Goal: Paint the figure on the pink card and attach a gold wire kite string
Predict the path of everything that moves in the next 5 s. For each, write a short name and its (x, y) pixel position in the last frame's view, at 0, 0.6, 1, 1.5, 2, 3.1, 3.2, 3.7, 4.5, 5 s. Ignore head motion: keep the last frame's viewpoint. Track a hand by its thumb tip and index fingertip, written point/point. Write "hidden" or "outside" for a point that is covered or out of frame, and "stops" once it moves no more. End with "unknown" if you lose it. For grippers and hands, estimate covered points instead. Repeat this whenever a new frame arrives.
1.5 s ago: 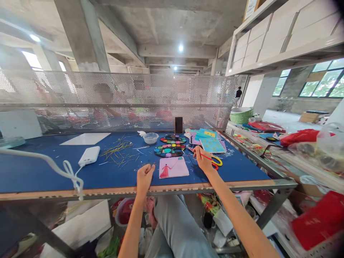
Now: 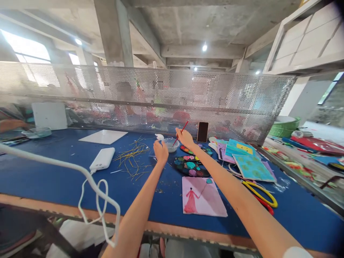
red-handled paintbrush: (181, 133) (172, 131) (174, 132) (176, 133) (184, 129) (175, 136) (178, 133) (222, 140) (242, 156) (243, 156)
right hand: (176, 126)/(175, 139) (166, 128)/(170, 138) (169, 127)/(173, 138) (171, 133)/(175, 139) (178, 124)/(179, 135) (173, 136)/(174, 139) (175, 135)/(176, 138) (213, 138)/(209, 143) (240, 150)/(233, 160) (239, 151)/(233, 160)

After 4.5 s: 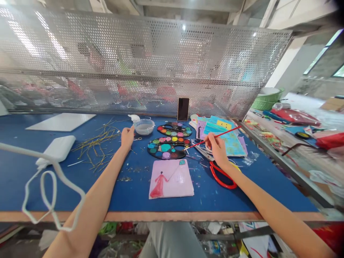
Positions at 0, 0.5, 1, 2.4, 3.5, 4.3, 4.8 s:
red-handled paintbrush: (213, 138) (214, 138) (213, 139) (211, 145) (212, 146) (213, 149) (213, 151)
clear plastic water bowl: (144, 127) (147, 128) (153, 130) stops
left hand: (134, 126)/(133, 130) (139, 128)/(136, 129) (145, 130)/(142, 132) (154, 144)/(149, 153) (156, 146)/(148, 154) stops
right hand: (210, 132)/(205, 142) (210, 133)/(205, 143) (208, 134)/(204, 144) (204, 143)/(199, 151) (203, 143)/(199, 152) (204, 146)/(201, 156) (204, 147)/(201, 157)

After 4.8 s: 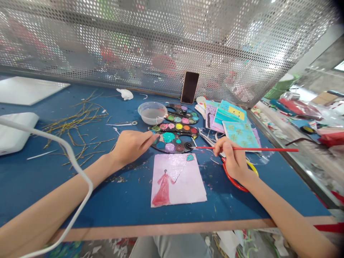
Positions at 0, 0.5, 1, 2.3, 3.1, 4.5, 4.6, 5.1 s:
left hand: (158, 137)/(146, 146) (155, 135)/(152, 137) (155, 128)/(154, 129) (151, 126)/(153, 131) (152, 127)/(153, 132) stops
right hand: (226, 142)/(218, 155) (223, 144)/(218, 157) (224, 144)/(218, 156) (226, 145)/(218, 157) (226, 144)/(217, 157) (226, 138)/(214, 150) (226, 138)/(214, 150) (234, 143)/(217, 151)

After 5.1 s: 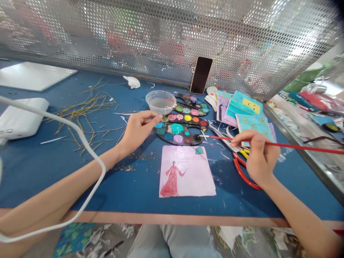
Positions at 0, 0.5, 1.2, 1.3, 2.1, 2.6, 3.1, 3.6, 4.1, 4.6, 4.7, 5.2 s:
red-handled paintbrush: (268, 143) (229, 183) (220, 176) (220, 176) (220, 176) (220, 175) (221, 179) (220, 178) (219, 175) stops
left hand: (162, 118)/(161, 124) (170, 132)/(157, 142) stops
right hand: (254, 136)/(231, 144) (229, 184)/(211, 181) (224, 178)/(211, 183) (225, 176)/(212, 181) (226, 177)/(214, 181) (225, 177)/(213, 180) (228, 180)/(215, 184) (226, 178)/(214, 182) (225, 173)/(214, 181) (223, 171)/(213, 178) stops

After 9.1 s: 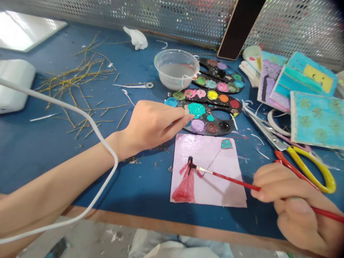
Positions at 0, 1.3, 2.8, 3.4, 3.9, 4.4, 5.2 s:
red-handled paintbrush: (267, 192) (268, 196) (266, 205) (270, 198) (269, 200) (267, 205) (263, 208)
right hand: (282, 199)/(257, 198) (287, 206)/(253, 201) (293, 222)/(256, 210) (292, 212)/(258, 206) (294, 220)/(257, 209) (294, 230)/(256, 213) (292, 231)/(253, 217)

